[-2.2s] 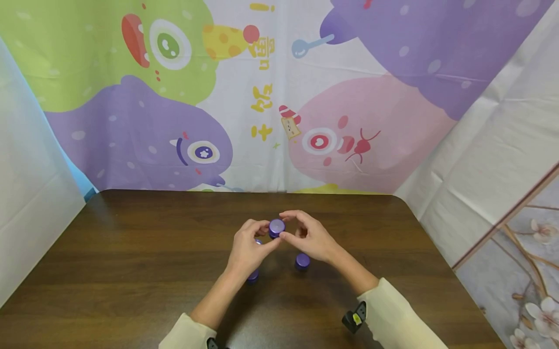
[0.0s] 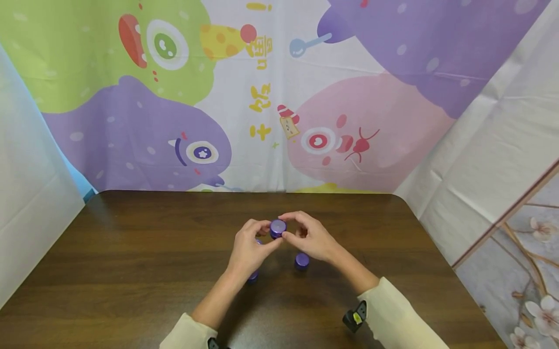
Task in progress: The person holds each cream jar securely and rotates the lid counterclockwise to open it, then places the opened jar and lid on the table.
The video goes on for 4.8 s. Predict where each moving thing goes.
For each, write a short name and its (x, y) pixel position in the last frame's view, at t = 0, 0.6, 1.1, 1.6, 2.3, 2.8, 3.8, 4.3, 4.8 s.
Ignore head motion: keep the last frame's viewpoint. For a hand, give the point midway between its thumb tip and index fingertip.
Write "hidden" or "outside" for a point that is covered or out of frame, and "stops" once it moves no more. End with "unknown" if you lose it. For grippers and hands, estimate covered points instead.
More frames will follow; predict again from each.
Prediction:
small purple cream jar: (276, 235) (277, 236) (277, 236) (279, 236) (279, 237) (279, 237) (282, 236) (285, 241) (285, 243)
purple lid with white liner: (278, 226) (279, 227) (280, 228) (281, 228) (282, 230) (283, 230) (296, 224) (298, 235) (299, 238)
left hand: (276, 231) (276, 232) (277, 232) (278, 232) (279, 233) (280, 234) (281, 236) (282, 241) (282, 243)
right hand: (279, 225) (279, 227) (280, 227) (280, 227) (278, 229) (279, 229) (293, 222) (297, 232) (298, 233)

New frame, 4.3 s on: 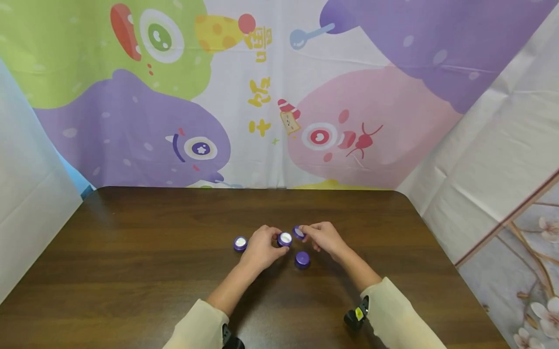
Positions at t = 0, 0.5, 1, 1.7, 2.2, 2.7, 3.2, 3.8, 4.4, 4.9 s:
purple lid with white liner: (299, 233) (300, 236) (294, 248) (294, 248) (295, 249) (297, 246) stops
left hand: (282, 239) (282, 241) (281, 238) (279, 240) (280, 241) (280, 242) (280, 240) (285, 245) (293, 256) (295, 257)
right hand: (297, 230) (298, 231) (299, 232) (297, 241) (298, 242) (299, 240) (301, 235) (303, 234) (301, 247) (301, 251)

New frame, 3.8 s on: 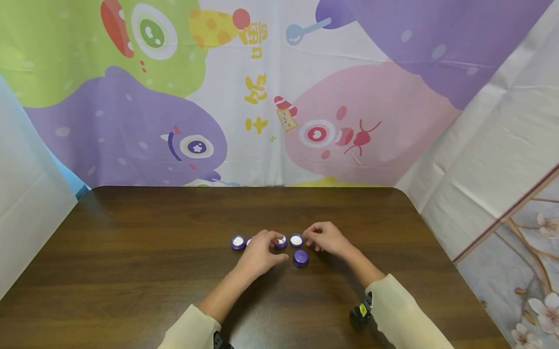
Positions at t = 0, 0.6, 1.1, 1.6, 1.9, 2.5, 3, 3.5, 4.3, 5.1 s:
small purple cream jar with lid: (300, 258) (300, 258) (300, 257) (300, 256) (300, 256) (295, 254) (292, 252) (291, 252) (289, 249) (288, 247)
left hand: (283, 243) (291, 254) (293, 255) (294, 256) (295, 257) (293, 256) (289, 254) (288, 254) (286, 250) (285, 249)
right hand: (301, 232) (299, 245) (299, 249) (298, 251) (297, 252) (292, 249) (289, 250) (286, 251) (285, 245) (285, 244)

